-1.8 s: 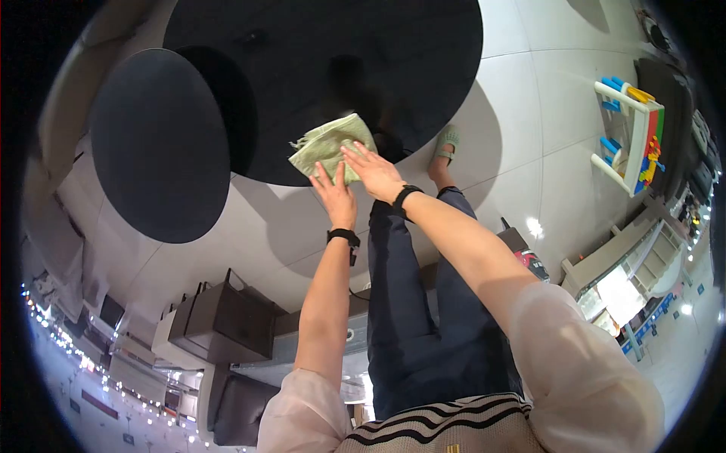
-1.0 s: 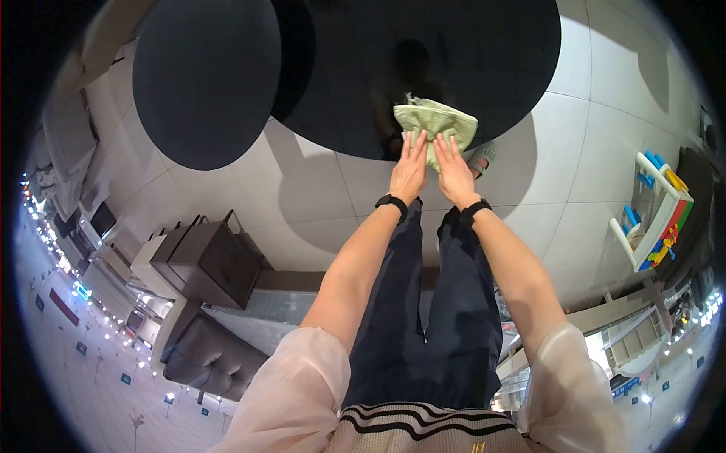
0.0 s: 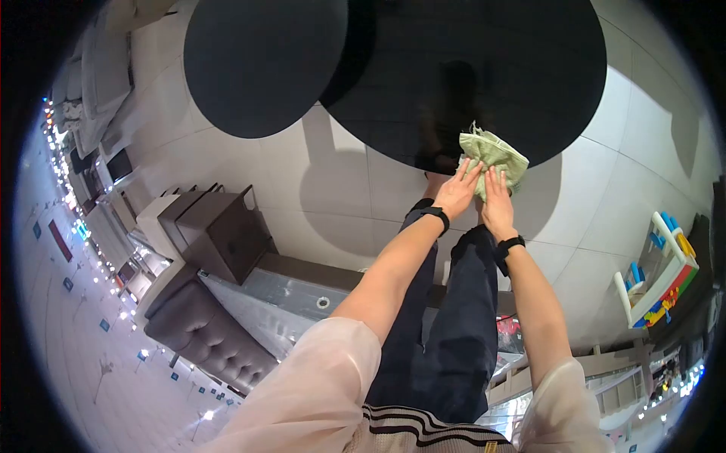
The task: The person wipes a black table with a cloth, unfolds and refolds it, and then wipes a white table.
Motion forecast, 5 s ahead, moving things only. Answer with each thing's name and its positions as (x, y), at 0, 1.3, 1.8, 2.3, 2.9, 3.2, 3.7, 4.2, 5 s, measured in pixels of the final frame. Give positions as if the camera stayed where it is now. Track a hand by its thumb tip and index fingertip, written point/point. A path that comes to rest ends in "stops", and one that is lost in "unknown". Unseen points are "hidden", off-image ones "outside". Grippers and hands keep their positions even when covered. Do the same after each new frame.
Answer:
light green cloth: (493, 157) (492, 158) (485, 161) (494, 117) (479, 157) (483, 143) (488, 125) (452, 132) (443, 151)
left hand: (466, 189)/(480, 168) (464, 188)/(478, 167) (458, 192)/(472, 171) (467, 149)/(480, 126) (453, 190)/(465, 165) (461, 177)/(471, 153) (463, 158)/(474, 136) (433, 169)/(441, 144) (430, 187)/(434, 162)
right hand: (490, 200)/(486, 170) (486, 200)/(485, 170) (481, 203)/(480, 173) (491, 160)/(492, 132) (476, 201)/(478, 170) (482, 188)/(482, 158) (481, 170)/(485, 142) (452, 176)/(454, 148) (448, 192)/(446, 165)

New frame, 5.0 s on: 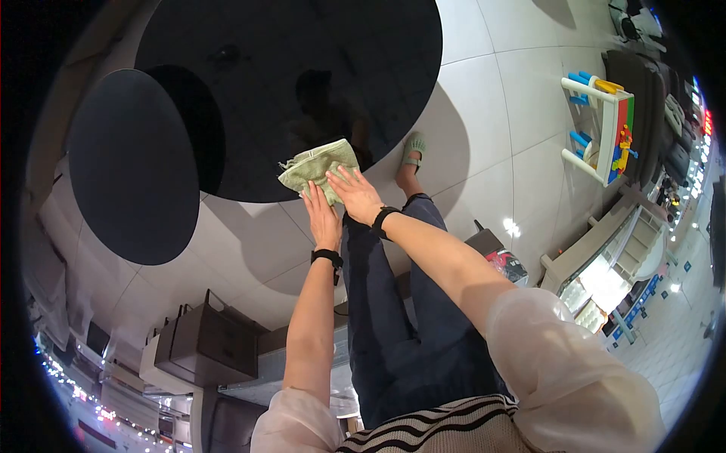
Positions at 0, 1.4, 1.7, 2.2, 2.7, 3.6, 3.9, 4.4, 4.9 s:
light green cloth: (319, 168) (359, 232) (525, 338) hidden hidden hidden hidden hidden hidden
left hand: (328, 205)/(317, 182) (364, 252)/(360, 243) (508, 355)/(489, 340) unknown
right hand: (345, 198)/(328, 178) (397, 246)/(391, 237) (544, 342)/(542, 329) unknown

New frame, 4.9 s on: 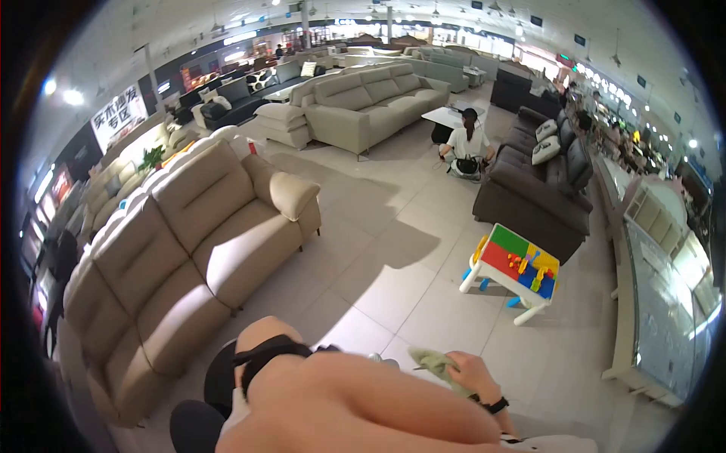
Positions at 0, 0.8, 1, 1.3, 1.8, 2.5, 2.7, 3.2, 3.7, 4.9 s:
light green cloth: (436, 364) hidden hidden hidden hidden hidden hidden hidden hidden (274, 90)
left hand: outside/(445, 428) (411, 140)/(423, 115) (392, 123)/(400, 104) (386, 94)/(388, 82) (374, 69)/(374, 62) (341, 56)/(341, 53) (341, 53)/(338, 52) (324, 47)/(325, 45) (303, 47)/(304, 46) (261, 51)/(258, 52)
right hand: (447, 366)/(445, 357) (415, 248)/(414, 243) (402, 228)/(401, 224) (391, 187)/(388, 185) (374, 144)/(372, 144) (351, 115)/(349, 116) (349, 111)/(347, 111) (337, 98)/(335, 98) (319, 98)/(317, 98) (277, 88)/(275, 88)

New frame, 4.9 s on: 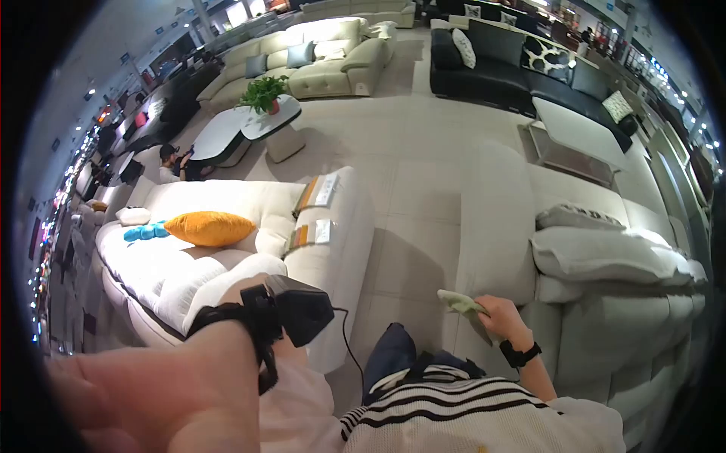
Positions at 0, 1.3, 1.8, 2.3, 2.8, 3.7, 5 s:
light green cloth: (465, 307) (442, 94) (444, 72) (457, 64) (470, 55) (517, 69) (552, 100)
right hand: (480, 314)/(476, 303) (448, 92)/(447, 91) (452, 73)/(451, 72) (461, 64)/(461, 65) (476, 57)/(473, 57) (519, 68)/(520, 69) (555, 103)/(555, 102)

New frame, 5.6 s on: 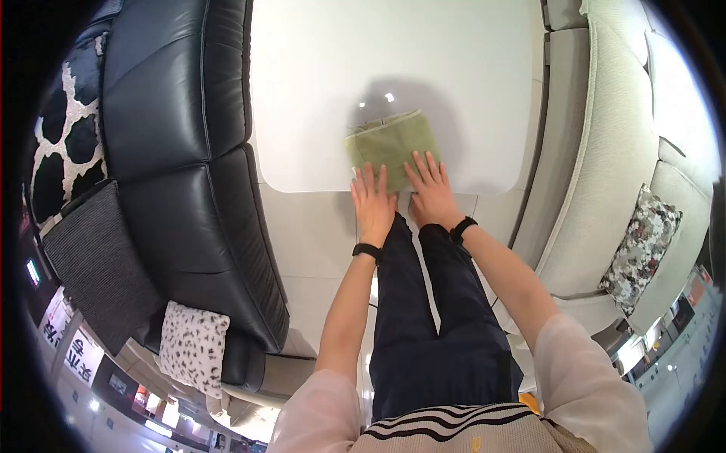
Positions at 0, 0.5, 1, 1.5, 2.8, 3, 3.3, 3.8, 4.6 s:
light green cloth: (392, 148) (387, 114) (397, 165) (389, 122) (364, 153) (379, 153) (411, 155) (452, 160) (466, 165)
left hand: (393, 197)/(383, 166) (378, 152)/(384, 119) (386, 201)/(393, 170) (380, 158)/(385, 127) (373, 192)/(367, 167) (389, 196)/(385, 168) (418, 197)/(418, 170) (457, 204)/(463, 176) (461, 211)/(473, 181)
right hand: (420, 190)/(407, 165) (419, 146)/(395, 118) (423, 196)/(405, 170) (416, 153)/(400, 128) (387, 183)/(376, 163) (402, 186)/(392, 165) (434, 188)/(424, 167) (465, 196)/(465, 174) (472, 203)/(477, 177)

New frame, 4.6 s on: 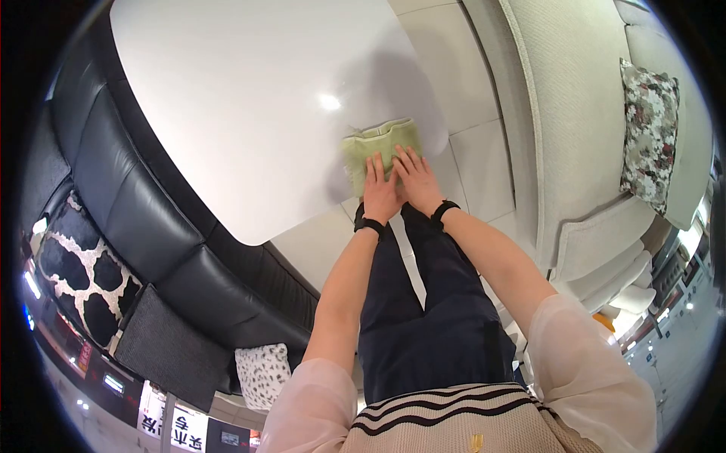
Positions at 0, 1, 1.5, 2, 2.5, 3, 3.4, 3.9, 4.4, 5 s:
light green cloth: (381, 151) (362, 155) (309, 175) (269, 197) (251, 228) (270, 214) (302, 191) (372, 139) (406, 100) (380, 49)
left hand: (399, 194)/(395, 162) (378, 194)/(368, 165) (329, 206)/(314, 183) (296, 226)/(278, 207) (284, 236)/(257, 232) (312, 229)/(282, 217) (348, 211)/(314, 195) (408, 178)/(385, 149) (433, 137)/(416, 105) (394, 92)/(385, 57)
right hand: (406, 182)/(395, 158) (378, 189)/(369, 164) (333, 204)/(314, 181) (298, 221)/(277, 204) (268, 243)/(256, 234) (294, 231)/(277, 218) (327, 213)/(311, 196) (404, 177)/(384, 149) (428, 130)/(415, 103) (409, 86)/(392, 55)

